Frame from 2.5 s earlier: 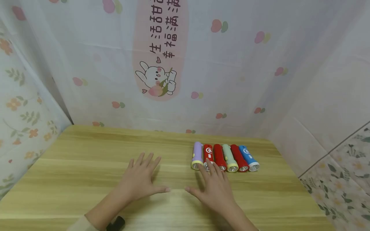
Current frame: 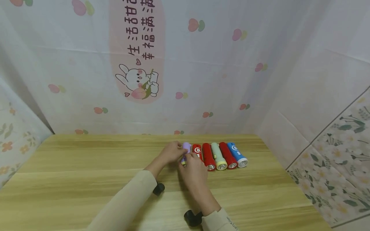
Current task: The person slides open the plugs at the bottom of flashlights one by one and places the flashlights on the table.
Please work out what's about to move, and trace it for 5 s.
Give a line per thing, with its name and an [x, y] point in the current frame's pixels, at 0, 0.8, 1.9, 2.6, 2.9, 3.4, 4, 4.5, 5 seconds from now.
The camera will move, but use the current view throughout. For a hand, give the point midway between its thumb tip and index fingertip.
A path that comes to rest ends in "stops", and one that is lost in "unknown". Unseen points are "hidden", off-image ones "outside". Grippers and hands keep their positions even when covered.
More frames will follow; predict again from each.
purple flashlight with yellow rim: [186, 153] [184, 153] [182, 155] [180, 155] [179, 155] [178, 155] [177, 152] [173, 152] [170, 149]
left hand: [186, 148] [188, 149] [185, 150] [183, 149] [181, 149] [180, 148] [178, 143] [176, 141] [171, 136]
right hand: [184, 160] [183, 161] [181, 164] [180, 167] [179, 168] [178, 166] [176, 162] [173, 157] [170, 151]

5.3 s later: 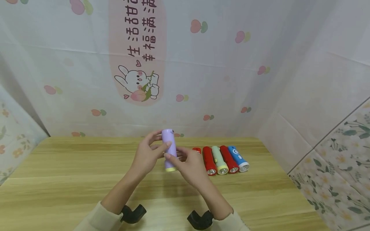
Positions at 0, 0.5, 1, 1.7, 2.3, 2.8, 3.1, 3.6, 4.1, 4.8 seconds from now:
purple flashlight with yellow rim: [169, 151] [171, 154] [174, 155] [177, 160] [179, 163] [178, 164] stops
left hand: [169, 137] [170, 139] [172, 141] [177, 146] [179, 149] [178, 150] [176, 146] [174, 145] [173, 147] [172, 148]
right hand: [169, 153] [170, 155] [172, 156] [174, 161] [177, 163] [176, 165] [177, 163] [176, 164] stops

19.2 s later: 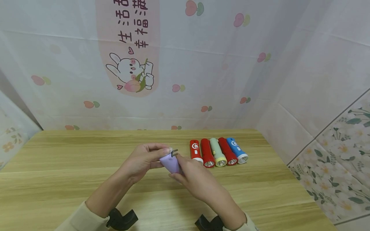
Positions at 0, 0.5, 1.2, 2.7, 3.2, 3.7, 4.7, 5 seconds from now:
purple flashlight with yellow rim: [173, 165] [173, 165] [173, 162] [167, 159] [160, 156] [153, 157] [137, 167] [136, 168]
left hand: [173, 152] [173, 152] [172, 149] [168, 147] [161, 143] [156, 142] [142, 155] [140, 156]
right hand: [174, 170] [174, 170] [173, 166] [169, 157] [160, 166] [152, 171] [135, 181] [133, 180]

